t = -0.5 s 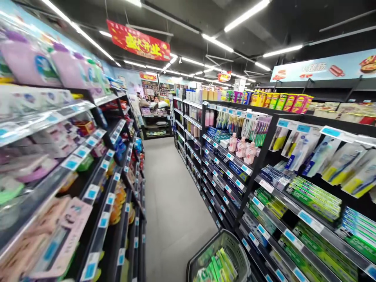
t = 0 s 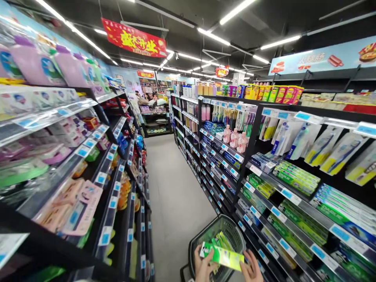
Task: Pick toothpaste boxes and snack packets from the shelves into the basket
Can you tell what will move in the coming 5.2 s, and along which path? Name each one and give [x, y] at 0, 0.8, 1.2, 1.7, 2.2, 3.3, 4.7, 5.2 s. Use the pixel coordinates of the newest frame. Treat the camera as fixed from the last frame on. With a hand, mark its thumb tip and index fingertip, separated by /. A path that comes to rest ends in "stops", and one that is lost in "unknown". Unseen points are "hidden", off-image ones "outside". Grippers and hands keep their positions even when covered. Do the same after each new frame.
green and lime Darlie toothpaste box: [222, 256] outside outside outside outside outside outside outside
left hand: [213, 247]/[203, 246] [237, 266]/[237, 256] [229, 266]/[235, 255] outside/[254, 277] outside outside outside outside

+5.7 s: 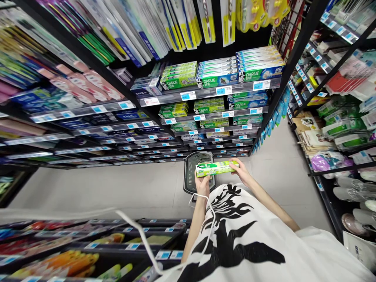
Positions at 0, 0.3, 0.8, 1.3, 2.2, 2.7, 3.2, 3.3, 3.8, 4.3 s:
green and lime Darlie toothpaste box: [217, 168] [217, 168] [218, 166] [216, 166] [217, 155] [208, 158] [209, 156] [208, 156] [212, 159] [211, 159]
left hand: [210, 174]/[200, 164] [213, 174]/[204, 165] [212, 171]/[205, 166] [211, 170]/[206, 166] [209, 158]/[204, 149] [197, 154]/[192, 145] [193, 153]/[192, 147] [192, 153]/[191, 148] [204, 158]/[201, 154] [205, 162]/[203, 157]
right hand: [230, 165]/[229, 162] [230, 164]/[229, 161] [229, 165]/[231, 159] [226, 173]/[229, 162] [223, 170]/[226, 161] [220, 166]/[216, 168] [230, 150]/[222, 162] [228, 151]/[220, 162] [221, 155]/[222, 159] [221, 161]/[217, 156]

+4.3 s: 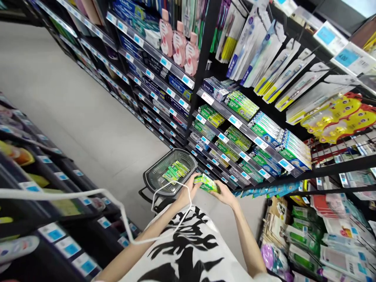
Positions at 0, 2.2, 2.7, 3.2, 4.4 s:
green and lime Darlie toothpaste box: [207, 183] hidden hidden [233, 137] hidden
left hand: [200, 182]/[200, 174] [188, 193]/[190, 188] [188, 193]/[191, 189] [189, 196]/[191, 194] [157, 181]/[161, 178]

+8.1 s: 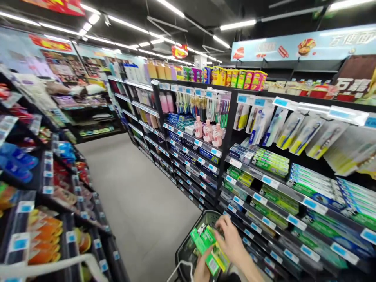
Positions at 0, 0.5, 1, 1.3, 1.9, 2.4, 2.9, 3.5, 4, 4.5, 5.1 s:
green and yellow Darlie toothpaste box: [214, 246] [214, 252] [215, 257] [220, 245] [225, 251] [226, 252] [227, 254] [225, 250] [225, 250] [225, 247] [228, 247]
green toothpaste box with barcode: hidden hidden [203, 265] [208, 252] [214, 262] [213, 262] [214, 262] [212, 257] [212, 256] [212, 254] [208, 252]

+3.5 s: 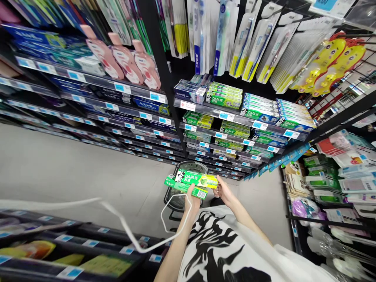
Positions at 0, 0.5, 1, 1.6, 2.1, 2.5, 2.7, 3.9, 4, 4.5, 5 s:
right hand: [217, 175]/[212, 183] [217, 175]/[213, 185] [216, 175]/[212, 184] [216, 178]/[215, 177] [213, 189]/[214, 188] [210, 190]/[213, 188] [211, 188]/[214, 180] [216, 178]/[213, 184] [216, 179]/[213, 184] [208, 183]/[206, 182] [203, 193]/[200, 185]

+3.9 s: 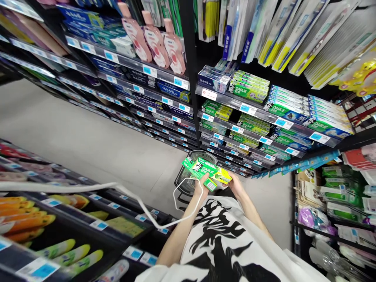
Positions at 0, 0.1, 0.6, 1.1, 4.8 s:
green and yellow Darlie toothpaste box: [212, 171] [212, 172] [210, 171] [206, 171] [198, 169]
left hand: [209, 173]/[204, 167] [210, 172]/[205, 168] [207, 174]/[203, 165] [202, 175]/[203, 170] [197, 168]/[198, 164]
right hand: [228, 172]/[224, 177] [228, 173]/[224, 178] [220, 175]/[218, 174] [215, 184]/[212, 175] [210, 170]/[204, 169]

